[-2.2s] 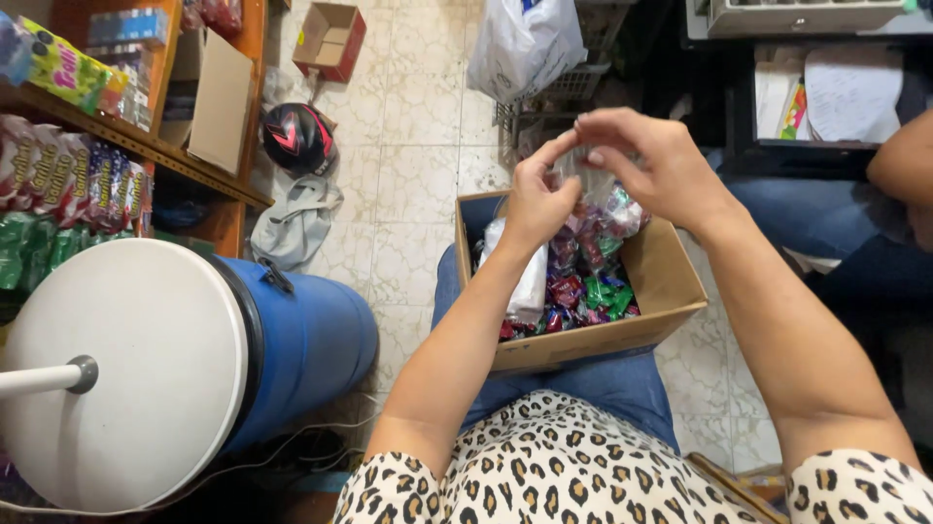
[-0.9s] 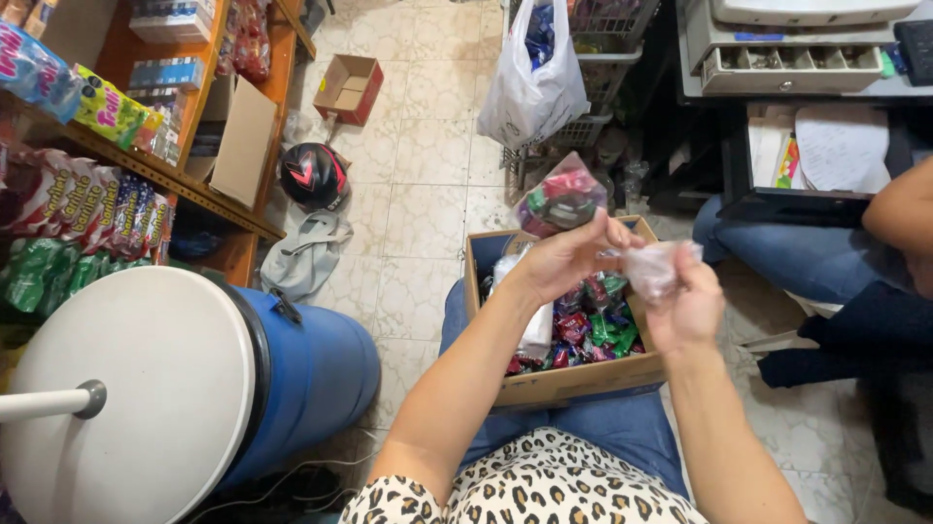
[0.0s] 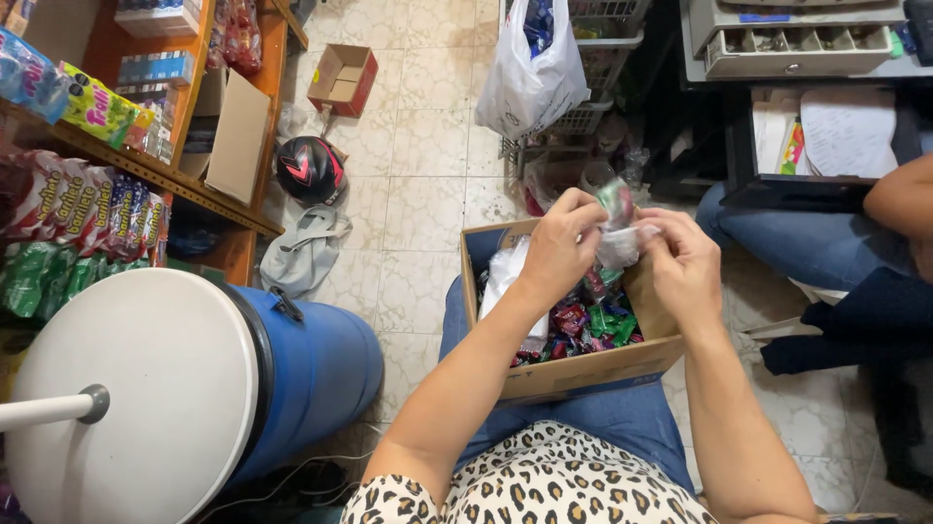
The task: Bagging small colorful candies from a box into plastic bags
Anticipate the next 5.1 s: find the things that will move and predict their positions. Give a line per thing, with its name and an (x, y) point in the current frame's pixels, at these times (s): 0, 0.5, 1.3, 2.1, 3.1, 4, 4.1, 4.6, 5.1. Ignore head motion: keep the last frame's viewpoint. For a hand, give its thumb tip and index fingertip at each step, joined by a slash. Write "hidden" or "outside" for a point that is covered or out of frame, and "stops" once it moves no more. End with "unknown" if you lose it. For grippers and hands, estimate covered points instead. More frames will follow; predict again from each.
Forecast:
clear bag filled with candies: (612, 215) (605, 248) (597, 252) (606, 246) (564, 239) (576, 243) stops
small clear plastic bag: hidden hidden hidden hidden hidden (548, 219) (554, 211) (577, 193) (583, 176)
left hand: (594, 229)/(607, 226) (589, 221)/(616, 209) (607, 219)/(613, 215) (613, 224)/(616, 225) (528, 247)/(531, 241) (525, 243)/(529, 240) (532, 241)/(535, 236) (526, 239)/(523, 235) (523, 185)/(527, 160)
right hand: (644, 228)/(632, 224) (616, 218)/(636, 195) (600, 217)/(607, 213) (638, 183)/(632, 184) (555, 253)/(561, 220) (565, 201)/(565, 198) (574, 193)/(575, 190) (616, 174)/(616, 161) (628, 158)/(641, 160)

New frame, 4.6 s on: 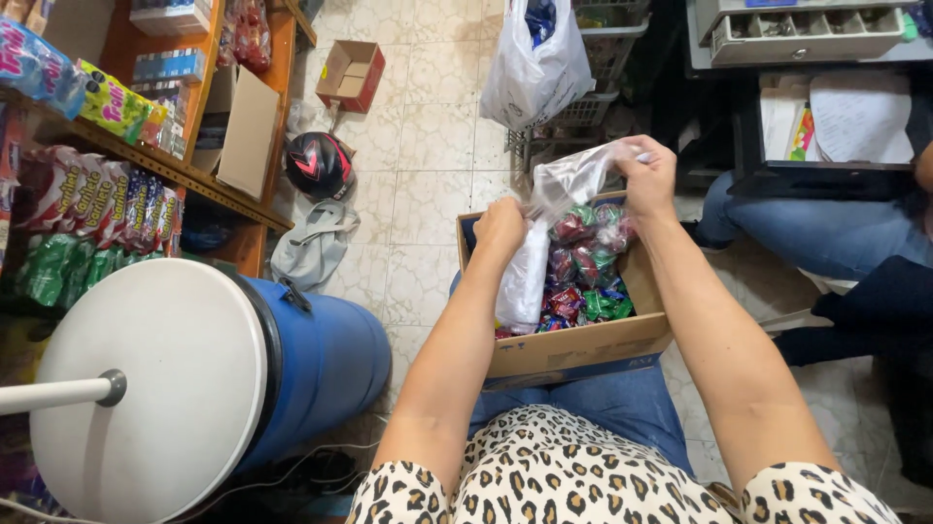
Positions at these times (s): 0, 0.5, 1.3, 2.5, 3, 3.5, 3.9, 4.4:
small clear plastic bag: (576, 176) (579, 156) (584, 197) (545, 188) (538, 168) (528, 158) (540, 176) (548, 186)
left hand: (526, 223)/(523, 219) (518, 165)/(522, 141) (532, 180)/(525, 164) (534, 182)/(517, 170) (511, 191)/(527, 184) (509, 191)/(535, 164) (517, 193)/(545, 172) (524, 200)/(557, 179)
right hand: (613, 156)/(613, 143) (624, 139)/(637, 141) (609, 153)/(622, 141) (566, 201)/(580, 179) (557, 294)/(569, 295) (532, 330)/(528, 311) (559, 344)/(552, 334) (568, 283)/(565, 286)

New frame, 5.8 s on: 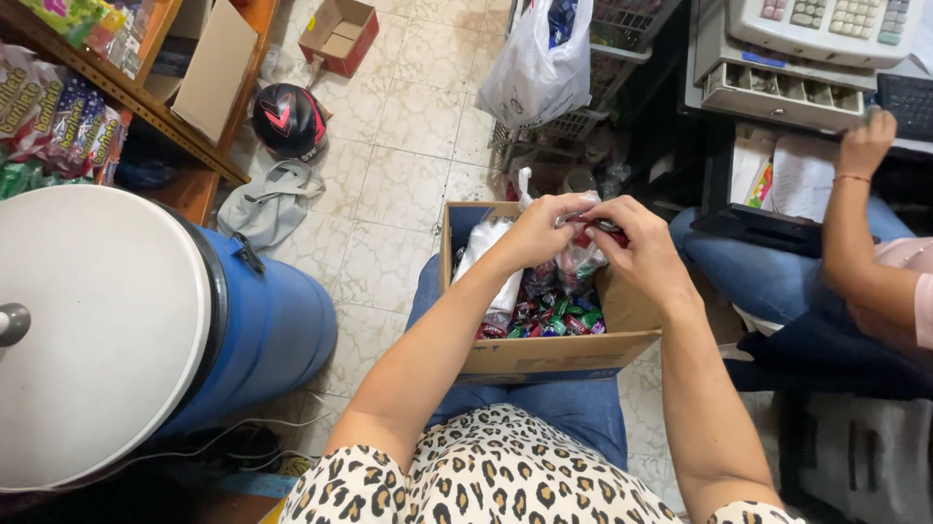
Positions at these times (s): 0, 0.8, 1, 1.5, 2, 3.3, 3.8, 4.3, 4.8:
small clear plastic bag: (579, 250) (579, 253) (580, 249) (580, 247) (581, 261) (573, 220) (560, 222) (598, 196) (589, 203)
left hand: (580, 227)/(602, 207) (566, 220)/(602, 209) (560, 218)/(600, 210) (568, 213)/(607, 197) (559, 251)/(594, 258) (556, 201)/(583, 191) (569, 211)/(593, 207) (565, 174)/(569, 163) (575, 188)/(580, 174)
right hand: (589, 231)/(585, 217) (592, 242)/(591, 217) (600, 239)/(581, 212) (588, 253)/(592, 215) (592, 264)/(590, 264) (596, 236)/(574, 235) (556, 272)/(561, 261) (628, 159)/(576, 169) (581, 204)/(582, 187)

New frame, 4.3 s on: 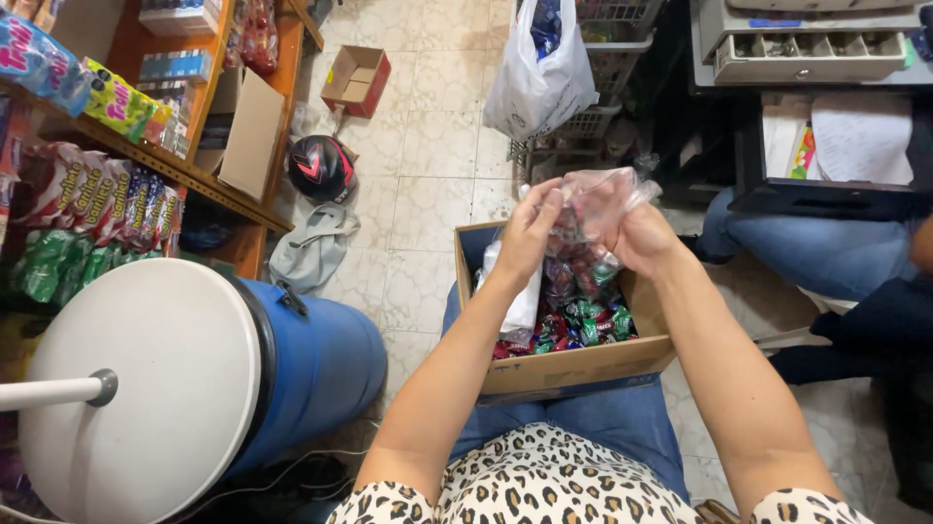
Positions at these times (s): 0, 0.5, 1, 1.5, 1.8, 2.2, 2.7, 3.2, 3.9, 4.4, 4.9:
small clear plastic bag: (595, 208) (590, 215) (595, 208) (592, 203) (592, 203) (590, 203) (590, 206) (582, 214) (586, 222) (578, 234) (587, 238)
left hand: (556, 193)/(562, 179) (572, 203)/(576, 188) (576, 218)/(571, 192) (573, 220)/(566, 183) (567, 218)/(561, 179) (569, 219)/(564, 182) (565, 212)/(560, 186) (571, 213)/(567, 188) (585, 218)/(578, 220) (553, 231)/(580, 225) (556, 224)/(590, 210)
right hand: (618, 167)/(571, 184) (583, 216)/(583, 199) (598, 206)/(606, 192) (607, 200)/(620, 189) (609, 199)/(622, 191) (611, 204)/(623, 192) (604, 206)/(617, 197) (574, 238)/(586, 211) (602, 232)/(588, 209) (600, 337)/(584, 324) (635, 254)/(630, 225)

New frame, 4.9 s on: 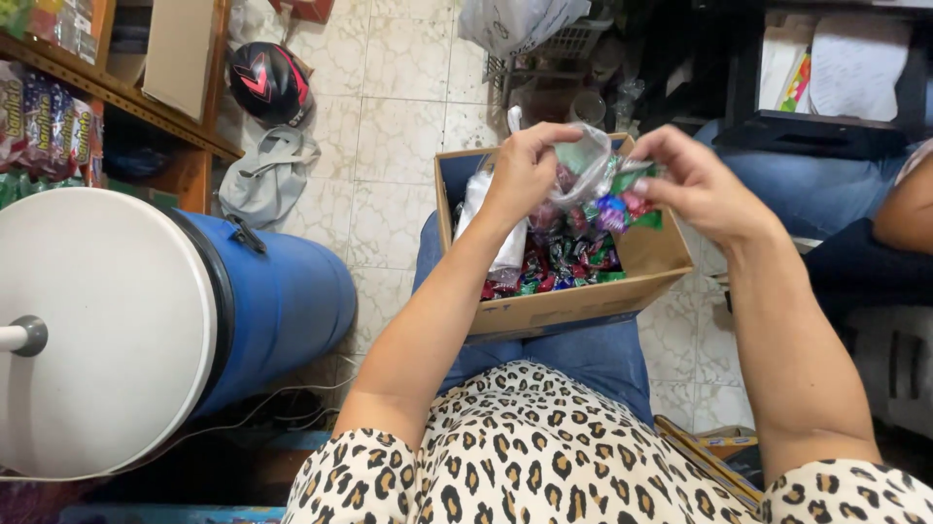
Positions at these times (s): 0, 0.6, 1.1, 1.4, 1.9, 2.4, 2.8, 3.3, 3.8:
small clear plastic bag: (579, 172) (579, 191) (576, 190) (577, 195) (577, 189) (576, 186) (568, 168) stops
handful of green, red and blue candies: (624, 201) (615, 141) (604, 148) (596, 157) (605, 146) (583, 162) hidden hidden hidden
left hand: (546, 154)/(585, 139) (555, 173)/(599, 142) (552, 165)/(588, 134) (550, 164)/(590, 134) (549, 160)/(588, 131) (549, 162)/(591, 130) (544, 158)/(575, 123) stops
right hand: (632, 191)/(629, 157) (612, 126)/(629, 103) (601, 148)/(612, 124) (586, 164)/(592, 134) (588, 157)/(589, 130) (580, 174)/(570, 124) (588, 295)/(566, 263) (555, 303)/(556, 294) (595, 234)/(582, 233)

